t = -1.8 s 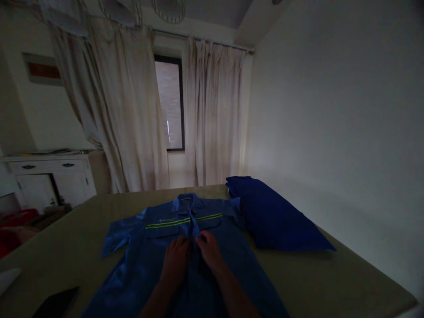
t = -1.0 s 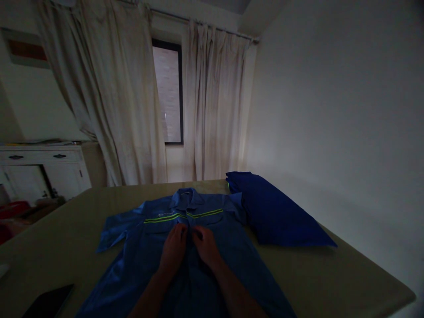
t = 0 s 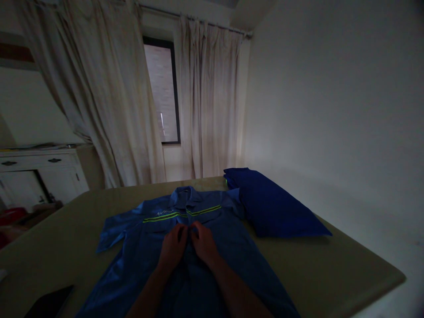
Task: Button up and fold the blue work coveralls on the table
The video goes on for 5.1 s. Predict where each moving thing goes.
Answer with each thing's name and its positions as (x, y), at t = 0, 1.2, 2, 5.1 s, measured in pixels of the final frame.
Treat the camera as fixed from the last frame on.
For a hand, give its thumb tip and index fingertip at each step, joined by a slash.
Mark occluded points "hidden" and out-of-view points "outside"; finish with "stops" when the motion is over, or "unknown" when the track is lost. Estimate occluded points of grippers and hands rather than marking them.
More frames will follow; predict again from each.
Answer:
left hand: (186, 228)/(188, 231) (187, 232)/(189, 228) (185, 233)/(186, 230) (196, 260)/(190, 240)
right hand: (192, 231)/(187, 228) (193, 232)/(192, 230) (192, 231)/(190, 230) (210, 281)/(207, 258)

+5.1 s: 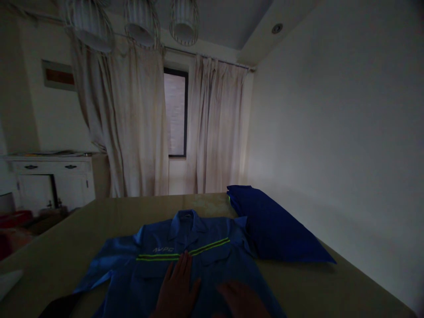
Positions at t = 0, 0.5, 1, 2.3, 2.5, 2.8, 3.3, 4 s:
light blue work shirt with reflective stripes: (191, 278) (186, 261) (187, 265) (185, 273) stops
left hand: (198, 278)/(192, 256) (176, 238)/(178, 230) (160, 228)/(161, 221) (156, 223)/(156, 222) (158, 223)/(157, 223) (162, 222)/(159, 223) (165, 229)/(159, 226) (165, 225)/(162, 226)
right hand: (212, 300)/(210, 276) (202, 223)/(204, 218) (211, 221)/(211, 222) (217, 216)/(217, 218) (217, 215)/(217, 218) (217, 215)/(217, 219) (215, 217)/(215, 218) (206, 220)/(210, 221)

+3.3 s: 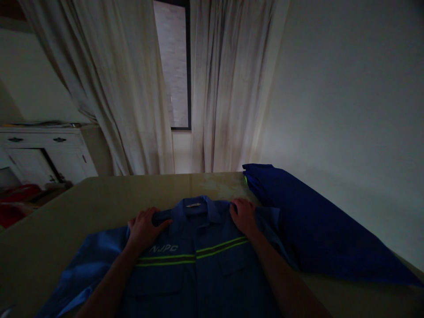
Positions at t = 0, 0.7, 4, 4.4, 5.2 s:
light blue work shirt with reflective stripes: (196, 274) (196, 273) (192, 292) (188, 292) (195, 291)
right hand: (231, 204)/(230, 205) (220, 209)/(225, 209) (177, 269)/(175, 237) (174, 267)/(176, 237) (177, 216)/(167, 214)

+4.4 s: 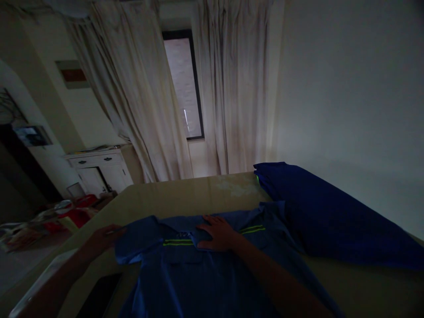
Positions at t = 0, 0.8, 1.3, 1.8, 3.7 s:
light blue work shirt with reflective stripes: (209, 268) (213, 265) (213, 266) (223, 269) (218, 256)
left hand: (128, 229)/(124, 233) (177, 242)/(178, 226) (144, 267)/(156, 254) (143, 273)/(153, 260) unknown
right hand: (197, 246)/(197, 226) (196, 209)/(188, 209) (196, 217)/(194, 211) (251, 202)/(253, 196) (258, 229)/(257, 217)

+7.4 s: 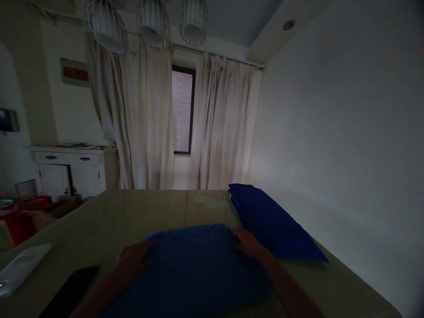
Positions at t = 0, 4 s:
light blue work shirt with reflective stripes: (192, 269) (264, 217)
left hand: (149, 258)/(153, 243) (254, 259)/(252, 273)
right hand: (235, 249)/(231, 232) (251, 211)/(250, 214)

